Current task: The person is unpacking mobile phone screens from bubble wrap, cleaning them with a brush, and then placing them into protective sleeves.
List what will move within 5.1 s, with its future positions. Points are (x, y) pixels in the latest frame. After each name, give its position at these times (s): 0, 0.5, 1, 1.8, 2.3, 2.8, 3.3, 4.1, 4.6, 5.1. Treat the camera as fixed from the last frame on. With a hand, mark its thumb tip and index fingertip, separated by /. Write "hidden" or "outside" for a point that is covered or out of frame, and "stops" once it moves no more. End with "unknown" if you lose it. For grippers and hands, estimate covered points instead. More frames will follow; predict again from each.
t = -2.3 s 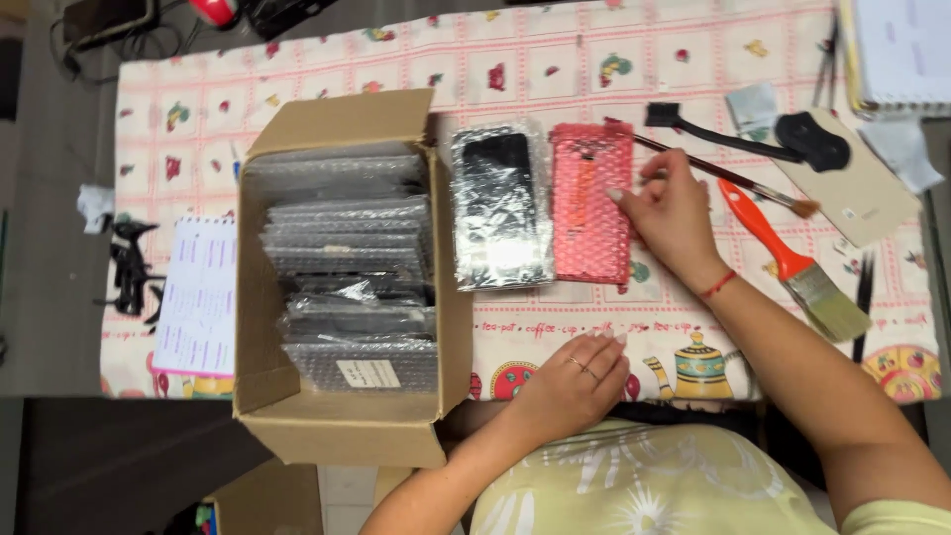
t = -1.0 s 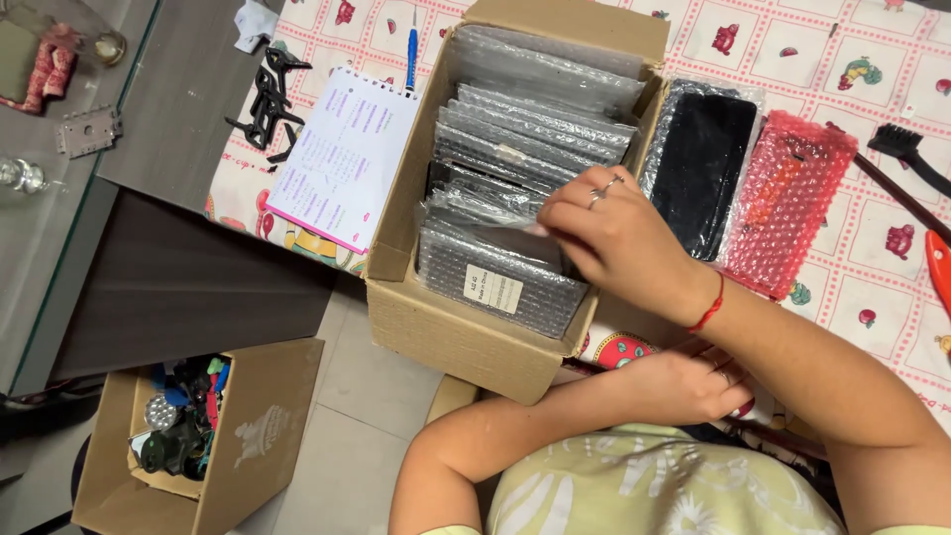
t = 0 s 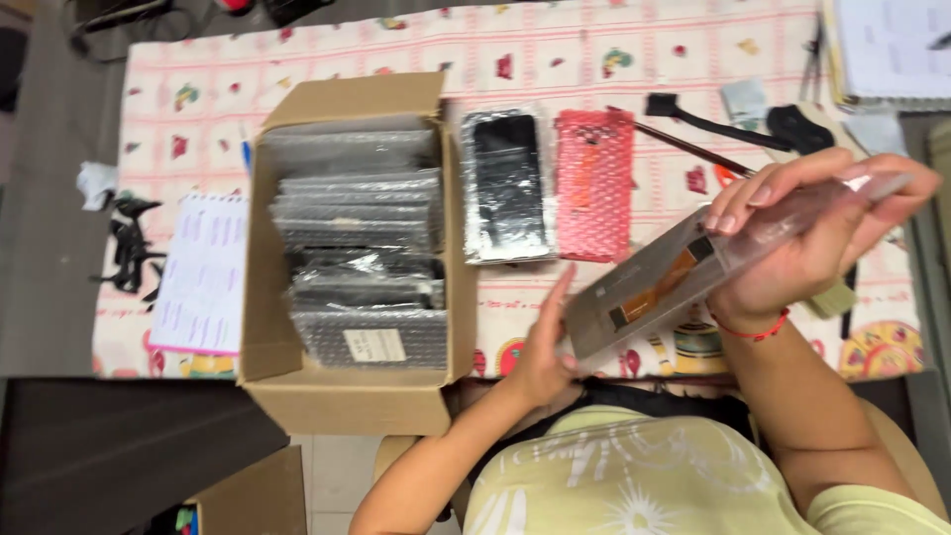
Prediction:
phone screen with orange flex cable: (649, 288) (741, 294) (702, 279) (725, 257) (831, 211) (911, 186) (690, 289) (660, 281) stops
clear plastic sleeve: (713, 256) (744, 284) (723, 263) (712, 246) (869, 188) (675, 285) (655, 304) stops
orange-handled paintbrush: (802, 275) (802, 275) (802, 275) (802, 275) (802, 275) (802, 275) (802, 275) (883, 201) (743, 229) (718, 213)
left hand: (568, 363)/(566, 272) (639, 367)/(630, 331) (594, 326)/(590, 307) (657, 203)/(666, 200) (565, 227)/(575, 223) (575, 273)/(575, 257) (576, 288)/(571, 267) (611, 331)/(599, 295) (604, 331)/(587, 297) (603, 330)/(576, 282)
right hand: (856, 178)/(853, 176) (872, 190)/(836, 199) (785, 193)/(803, 205) (681, 248)/(656, 242) (794, 230)/(798, 209) (871, 238)/(871, 230) (706, 302)/(705, 284) (769, 261)/(788, 260) (672, 271)/(686, 262) (652, 276)/(669, 249)

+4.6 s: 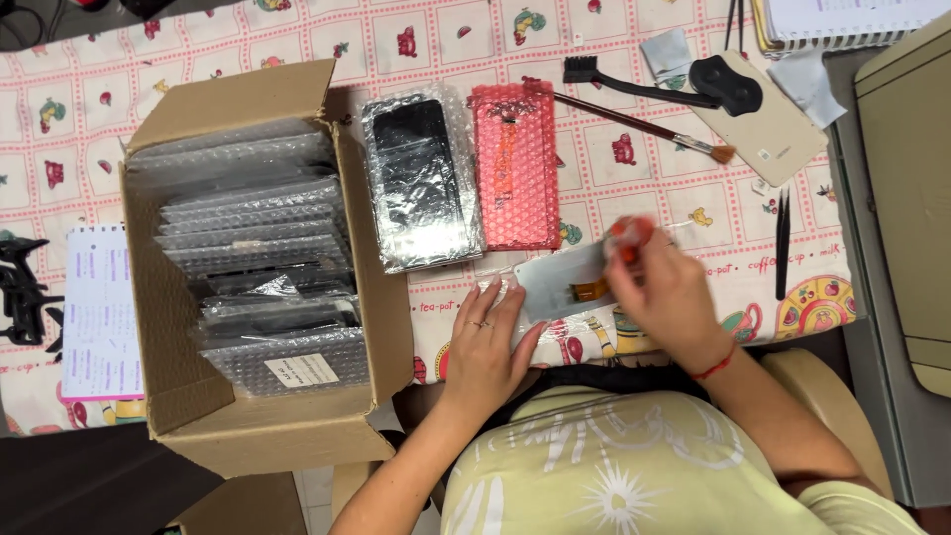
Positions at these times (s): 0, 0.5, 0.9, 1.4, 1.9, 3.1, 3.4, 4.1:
phone screen with orange flex cable: (576, 279) (576, 279) (576, 279) (576, 279) (576, 279) (590, 309) (581, 284) (546, 319)
orange-handled paintbrush: (629, 250) (608, 232) (692, 252) (566, 292) (734, 244) (703, 263) (710, 257) (665, 273)
left hand: (544, 325)/(521, 292) (542, 325)/(506, 280) (553, 328)/(511, 285) (560, 338)/(510, 279) (559, 331)/(518, 288) (528, 341)/(498, 294) (551, 341)/(504, 299) (506, 327)/(494, 311)
right hand: (606, 255)/(619, 244) (585, 263)/(601, 232) (672, 268)/(689, 243) (540, 312)/(541, 287) (700, 237)/(700, 239) (668, 285)/(662, 288) (668, 275)/(673, 283) (631, 301)/(632, 305)

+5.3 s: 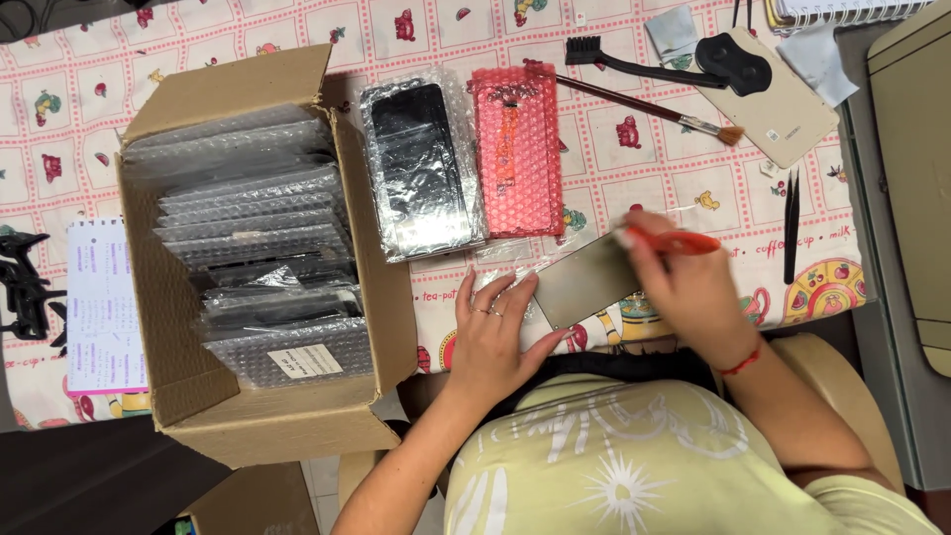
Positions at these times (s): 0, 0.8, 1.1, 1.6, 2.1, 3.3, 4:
phone screen with orange flex cable: (597, 278) (597, 278) (597, 278) (597, 278) (597, 278) (767, 207) (802, 206)
clear plastic sleeve: (562, 270) (562, 270) (562, 270) (562, 270) (562, 270) (551, 297) (571, 347)
orange-handled paintbrush: (661, 242) (682, 270) (639, 277) (616, 285) (720, 181) (754, 181) (754, 181)
left hand: (564, 332)/(533, 279) (563, 326)/(520, 273) (565, 325)/(520, 276) (566, 328)/(523, 279) (575, 330)/(540, 277) (473, 350)/(474, 348) (557, 331)/(527, 350)
right hand: (622, 236)/(615, 214) (642, 247)/(630, 232) (621, 271)/(616, 259) (578, 291)/(559, 288) (700, 183)/(714, 153) (800, 180)/(831, 175) (855, 176)/(857, 177)

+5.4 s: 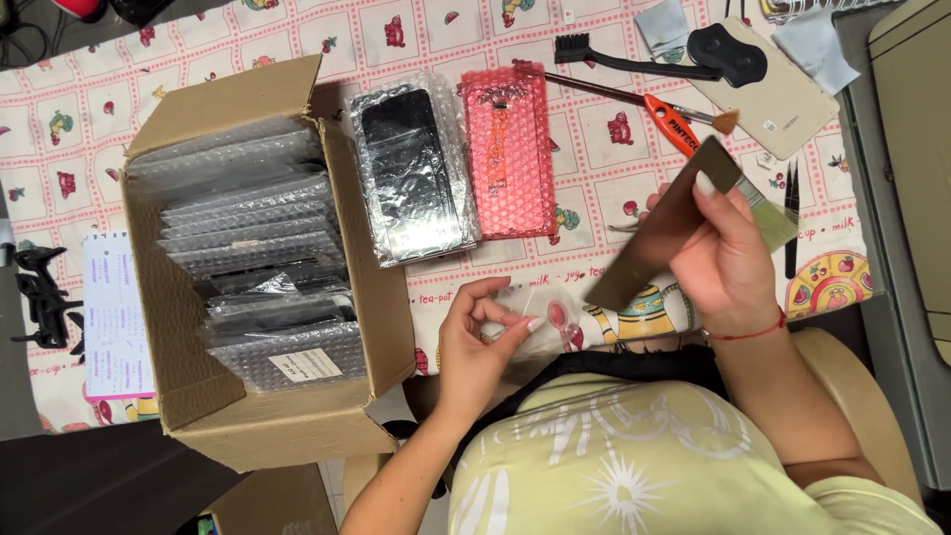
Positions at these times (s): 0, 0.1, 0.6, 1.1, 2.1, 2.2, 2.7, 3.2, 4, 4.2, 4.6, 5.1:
phone screen with orange flex cable: (664, 226) (665, 220) (631, 204) (615, 223) (617, 316) (616, 322) (651, 280) (641, 314) (591, 324) (575, 332) (564, 342) (558, 355)
clear plastic sleeve: (542, 324) (542, 324) (551, 325) (558, 327) (532, 338) (531, 337) (539, 325) (539, 326) (533, 337) (530, 343) (517, 350) (524, 354)
left hand: (536, 325)/(507, 282) (538, 328)/(507, 285) (547, 341)/(518, 287) (547, 339)/(513, 289) (515, 332)/(507, 329) (512, 331)/(505, 327) (499, 325)/(490, 318) (504, 329)/(495, 324) (528, 340)/(521, 333) (529, 343)/(527, 334) (535, 346)/(533, 327) (537, 354)/(532, 317)
right hand: (697, 183)/(691, 178) (697, 175)/(691, 168) (688, 163)/(666, 142) (673, 189)/(653, 163) (665, 323)/(605, 308) (638, 342)/(607, 322) (646, 289)/(627, 279) (692, 316)/(621, 315) (592, 331)/(550, 327) (578, 336)/(544, 330) (568, 341)/(532, 335) (543, 371)/(517, 352)

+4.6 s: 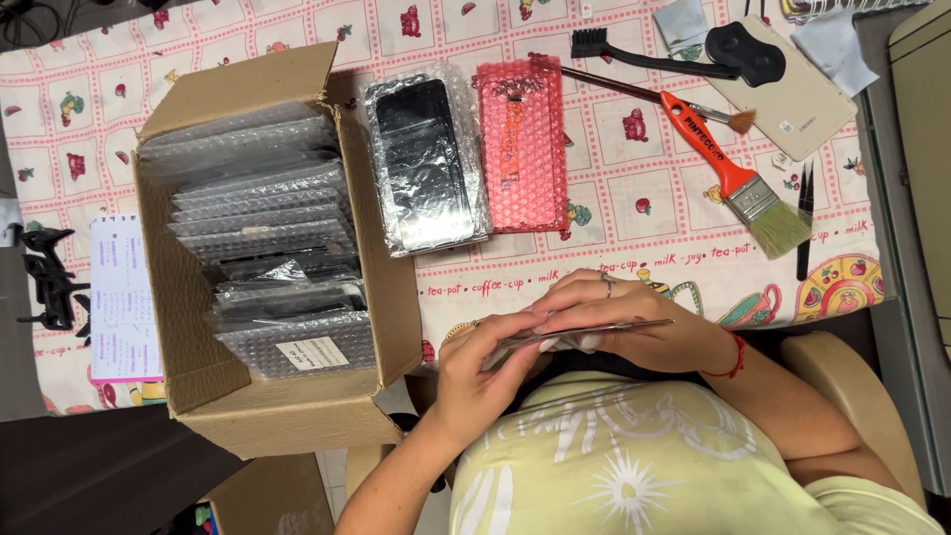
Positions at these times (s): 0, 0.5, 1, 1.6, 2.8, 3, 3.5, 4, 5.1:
phone screen with orange flex cable: (580, 334) (572, 348) (563, 325) (562, 349) (541, 378) (572, 402) (580, 400) (577, 306) (530, 130)
clear plastic sleeve: (528, 343) (534, 348) (556, 328) (559, 335) (532, 344) (566, 389) (577, 394) (574, 301) (530, 126)
left hand: (545, 341)/(544, 321) (547, 348)/(544, 311) (516, 339)/(522, 332) (515, 366)/(537, 336) (517, 339)/(517, 319) (502, 336)/(520, 322) (498, 370)/(528, 363) (478, 349)/(469, 326) (494, 295)/(498, 280)
right hand: (580, 335)/(543, 329) (554, 365)/(528, 345) (580, 327)/(587, 288) (613, 340)/(629, 317) (569, 326)/(552, 313) (588, 309)/(571, 307) (608, 376)/(599, 354) (610, 286)/(595, 273) (624, 173)/(623, 145)

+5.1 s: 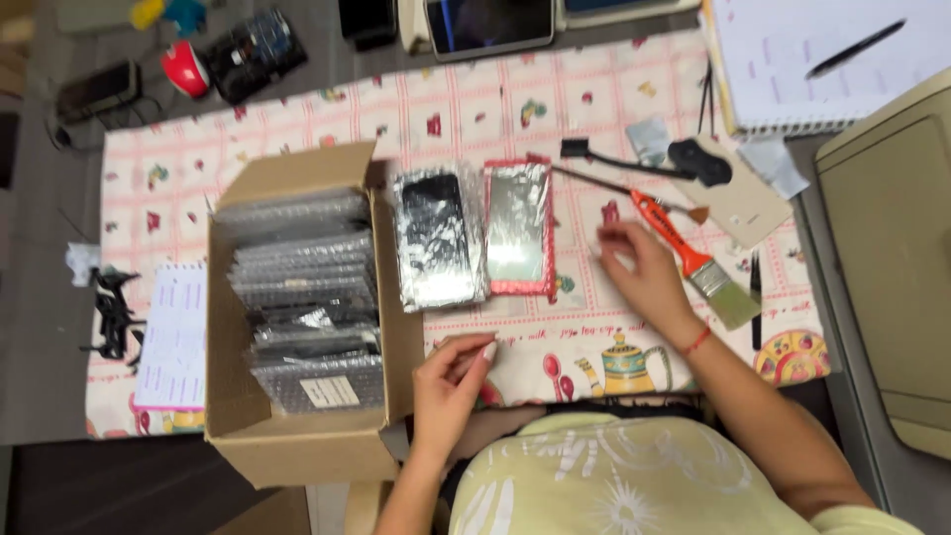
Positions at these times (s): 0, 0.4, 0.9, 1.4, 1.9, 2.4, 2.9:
left hand: (489, 352)/(494, 340) (508, 352)/(501, 302) (580, 281)/(514, 206) (358, 249)/(417, 189) (569, 149)/(559, 39) (360, 236)/(405, 176) (508, 373)/(535, 324)
right hand: (603, 255)/(602, 233) (609, 263)/(621, 218) (557, 243)/(583, 176) (767, 157)/(685, 140) (750, 118)/(709, 39) (781, 176)/(692, 150) outside/(946, 93)

